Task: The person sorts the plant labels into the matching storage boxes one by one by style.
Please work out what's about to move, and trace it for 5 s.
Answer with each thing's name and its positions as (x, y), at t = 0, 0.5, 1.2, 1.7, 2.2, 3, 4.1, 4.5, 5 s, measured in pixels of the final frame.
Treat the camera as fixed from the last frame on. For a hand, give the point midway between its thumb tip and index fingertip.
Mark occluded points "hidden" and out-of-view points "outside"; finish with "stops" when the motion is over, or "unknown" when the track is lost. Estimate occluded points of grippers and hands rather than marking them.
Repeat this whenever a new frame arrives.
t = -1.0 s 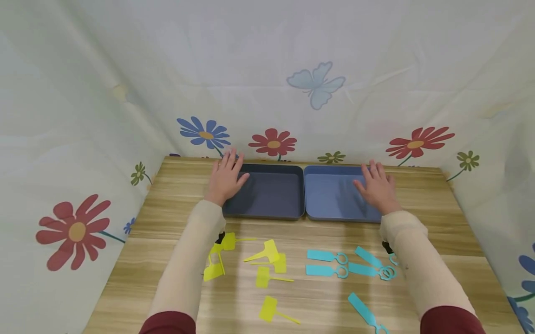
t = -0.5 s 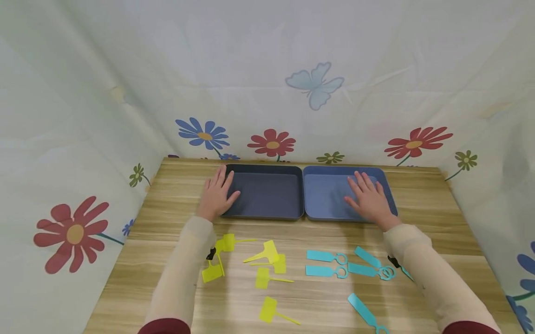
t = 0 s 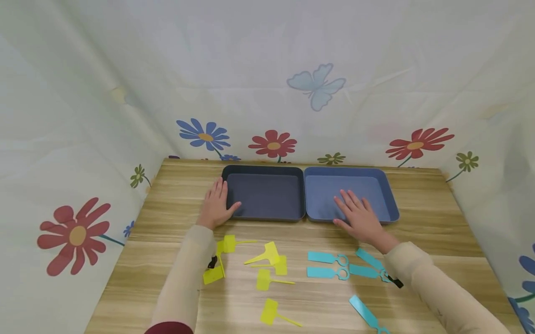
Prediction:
turquoise ring-ended plant label: (325, 257) (325, 257) (325, 257) (325, 257) (324, 256) (325, 255) (331, 240) (330, 221) (330, 202)
right hand: (327, 209) (316, 234) (319, 254) (324, 257) (323, 256) (323, 255) (329, 238) (328, 221) (328, 204)

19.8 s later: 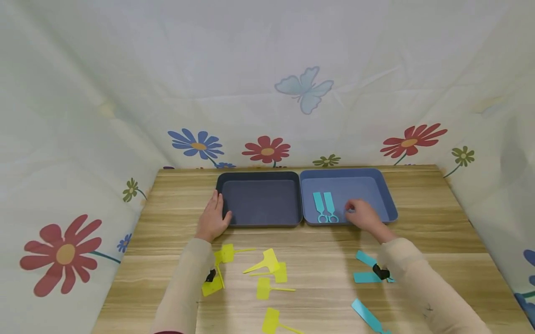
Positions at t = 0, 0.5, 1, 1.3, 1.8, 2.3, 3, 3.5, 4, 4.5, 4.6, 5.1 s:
right hand: (339, 211) (346, 222) (354, 241) (360, 250) (369, 261) (369, 263) (369, 261) (370, 261) (369, 261) (371, 259) (372, 259) (376, 253)

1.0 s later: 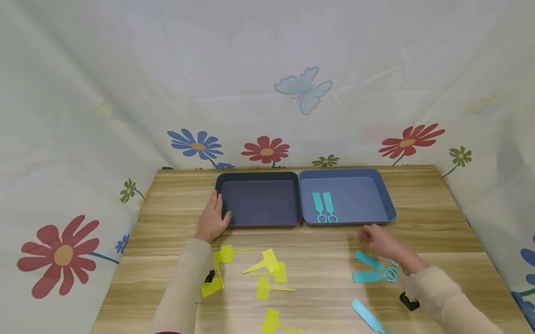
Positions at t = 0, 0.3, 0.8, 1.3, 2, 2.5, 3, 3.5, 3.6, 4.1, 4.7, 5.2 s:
turquoise ring-ended plant label: (372, 263) (372, 263) (372, 263) (369, 261) (370, 260) (370, 261) (369, 261) (372, 263) (373, 262) (379, 257) (381, 248) (373, 232)
right hand: (353, 240) (359, 250) (368, 261) (368, 263) (368, 261) (369, 261) (368, 260) (370, 259) (371, 258) (375, 253) (375, 243) (367, 228)

